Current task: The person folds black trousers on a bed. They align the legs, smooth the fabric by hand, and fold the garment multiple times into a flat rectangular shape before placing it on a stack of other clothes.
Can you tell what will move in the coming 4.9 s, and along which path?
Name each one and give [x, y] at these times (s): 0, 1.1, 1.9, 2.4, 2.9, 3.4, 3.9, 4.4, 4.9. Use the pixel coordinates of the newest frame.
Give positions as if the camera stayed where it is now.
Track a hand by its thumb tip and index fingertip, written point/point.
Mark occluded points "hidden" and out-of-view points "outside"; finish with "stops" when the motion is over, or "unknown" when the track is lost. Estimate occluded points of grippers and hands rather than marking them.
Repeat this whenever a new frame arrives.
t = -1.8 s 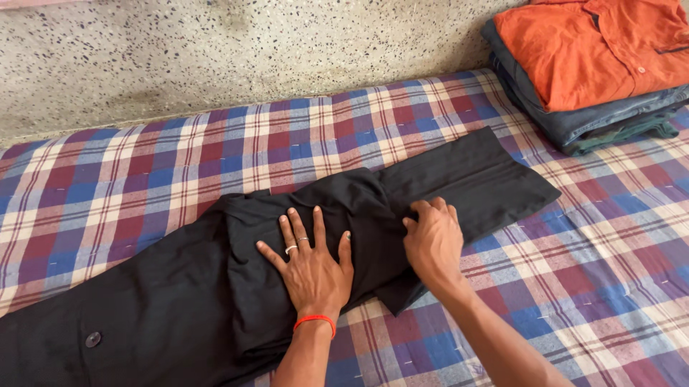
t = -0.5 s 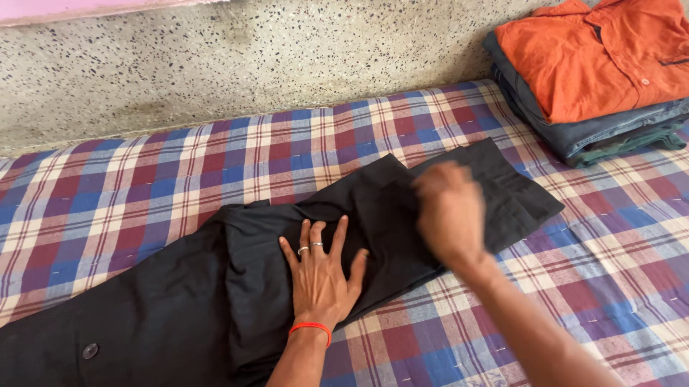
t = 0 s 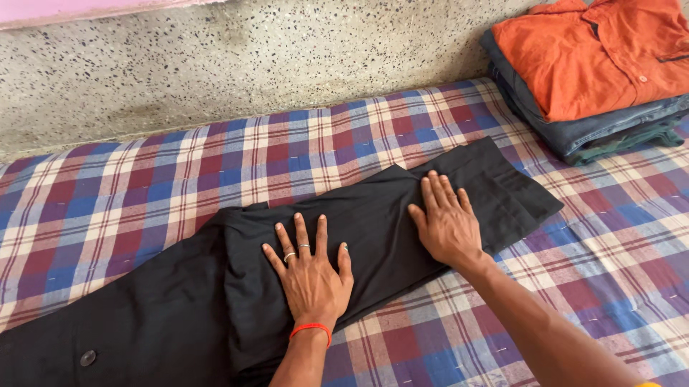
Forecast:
black trousers: [264, 287] [270, 274] [261, 278] [262, 281] [264, 282] [263, 279] [275, 281] [262, 277] [263, 280]
left hand: [342, 246]/[320, 214] [356, 304]/[346, 295] [328, 255]/[303, 221] [330, 250]/[294, 214] [321, 250]/[297, 223] [312, 268]/[278, 238] [309, 245]/[284, 213] [337, 253]/[313, 224] [319, 246]/[300, 217]
right hand: [408, 204]/[424, 173] [423, 283]/[413, 263] [345, 249]/[333, 231] [372, 205]/[382, 173] [385, 228]/[392, 191] [386, 240]/[397, 200] [348, 240]/[352, 202] [337, 258]/[334, 218] [336, 245]/[337, 210]

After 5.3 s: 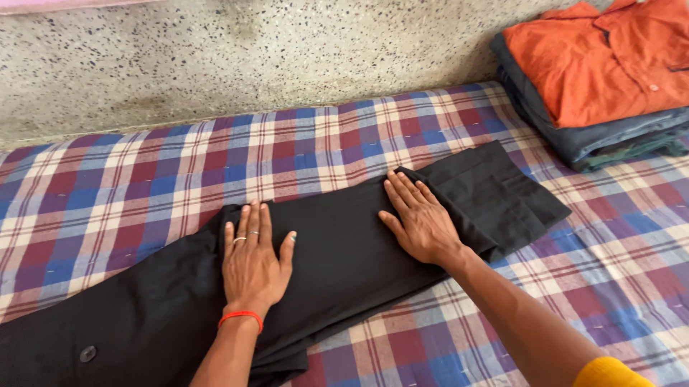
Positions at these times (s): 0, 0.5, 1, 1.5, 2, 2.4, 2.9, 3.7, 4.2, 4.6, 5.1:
black trousers: [274, 282] [265, 273] [262, 280] [258, 276] [260, 277] [264, 271] [271, 261] stops
left hand: [293, 232]/[262, 202] [305, 254]/[274, 224] [322, 244]/[301, 213] [338, 245]/[310, 219] [350, 248]/[318, 224] [453, 246]/[427, 193] [463, 250]/[407, 184] [465, 259]/[422, 198] [468, 263]/[426, 199] stops
right hand: [380, 213]/[388, 179] [380, 237]/[390, 196] [339, 245]/[342, 207] [340, 251]/[344, 215] [379, 250]/[387, 210] [468, 191]/[475, 177] [489, 171]/[507, 175] [496, 173]/[522, 168] [513, 170]/[529, 179] [520, 183]/[544, 188] [469, 149]/[490, 138]

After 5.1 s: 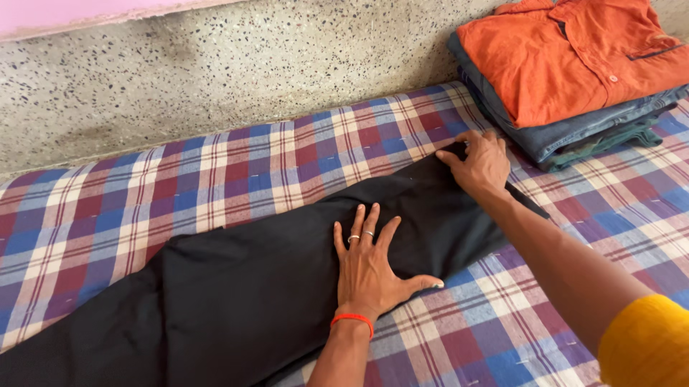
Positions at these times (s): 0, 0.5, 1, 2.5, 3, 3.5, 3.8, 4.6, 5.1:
black trousers: [235, 296] [237, 294] [233, 303] [226, 304] [228, 306] [231, 304] [231, 312] [227, 302] [231, 302]
left hand: [442, 288]/[393, 219] [445, 288]/[392, 214] [370, 240]/[360, 209] [332, 254]/[309, 224] [354, 259]/[327, 228] [328, 256]/[301, 229] [331, 247]/[305, 215] [316, 250]/[280, 228] [318, 245]/[298, 212]
right hand: [440, 155]/[461, 142] [456, 149]/[479, 136] [384, 283]/[383, 260] [336, 263]/[340, 221] [356, 249]/[363, 210] [379, 234]/[393, 193] [392, 219]/[400, 179] [412, 222]/[429, 186] [399, 203]/[413, 166]

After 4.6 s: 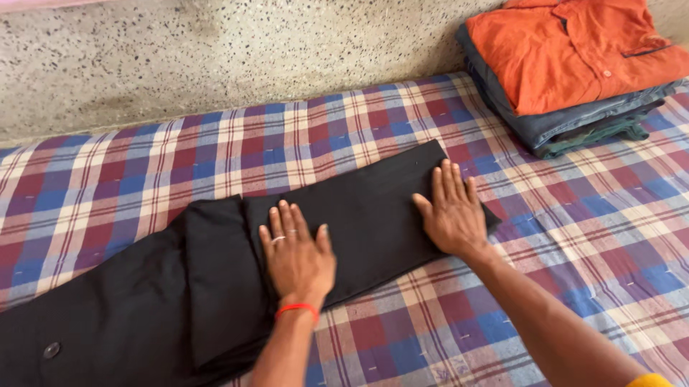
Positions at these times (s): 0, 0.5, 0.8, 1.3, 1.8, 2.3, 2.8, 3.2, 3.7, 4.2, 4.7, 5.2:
black trousers: [239, 269] [242, 270] [235, 273] [237, 274] [240, 278] [240, 273] [264, 261] [269, 265] [226, 281] [226, 278] [226, 279] [243, 265]
left hand: [323, 225]/[290, 203] [326, 220]/[307, 189] [351, 232]/[330, 206] [359, 239]/[339, 210] [365, 249]/[374, 209] [405, 233]/[381, 198] [465, 212]/[440, 177] [425, 169]/[423, 171] [303, 178]/[317, 178] [315, 204]/[305, 207] [338, 200]/[334, 183] [390, 163]/[378, 160]
right hand: [413, 203]/[431, 170] [402, 185]/[416, 152] [359, 234]/[364, 195] [377, 227]/[389, 190] [432, 191]/[463, 188] [452, 165]/[475, 175] [510, 136]/[539, 142] [475, 129]/[496, 122] [317, 233]/[323, 220] [392, 258]/[382, 252] [398, 294]/[393, 276] [406, 277]/[402, 258]

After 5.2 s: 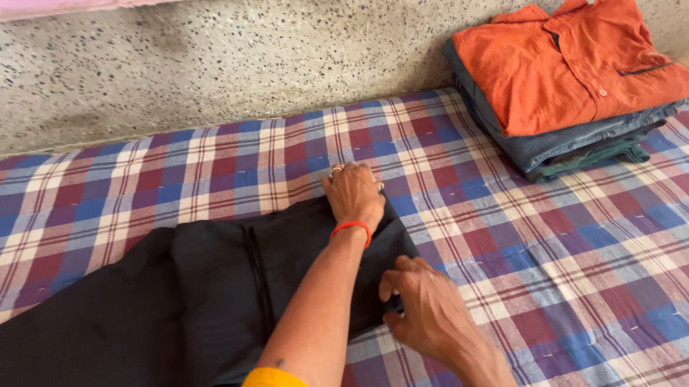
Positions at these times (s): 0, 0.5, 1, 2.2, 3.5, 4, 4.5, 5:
black trousers: [210, 303] [211, 303] [207, 304] [206, 306] [194, 319] [192, 326] [197, 320] [201, 318]
left hand: [380, 185]/[366, 181] [374, 181]/[364, 191] [374, 184]/[359, 190] [373, 188]/[367, 193] [282, 260]/[298, 250] [341, 258]/[324, 227] [340, 259]/[300, 222] [336, 255]/[300, 221]
right hand: [392, 319]/[388, 298] [435, 292]/[431, 284] [452, 303]/[437, 299] [433, 289]/[442, 290] [321, 339]/[317, 324] [388, 261]/[379, 248] [367, 232]/[379, 190] [372, 247]/[391, 203]

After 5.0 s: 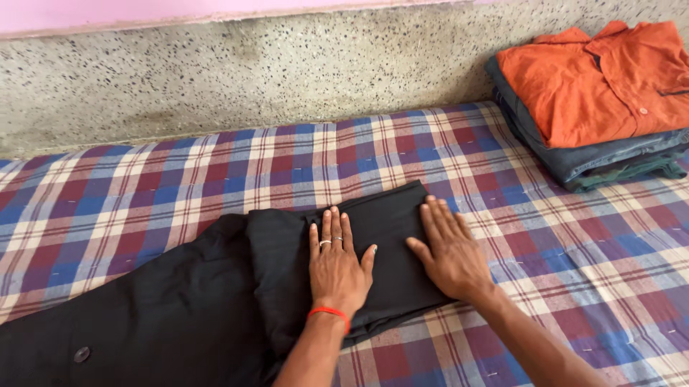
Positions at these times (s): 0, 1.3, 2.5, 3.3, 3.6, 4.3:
left hand: [373, 244]/[341, 212] [374, 258]/[330, 220] [411, 187]/[413, 183] [368, 241]/[337, 214] [367, 243]/[337, 212] [371, 251]/[335, 221]
right hand: [407, 238]/[424, 200] [406, 219]/[426, 185] [454, 263]/[477, 263] [423, 230]/[448, 197] [368, 237]/[374, 200] [401, 251]/[417, 209]

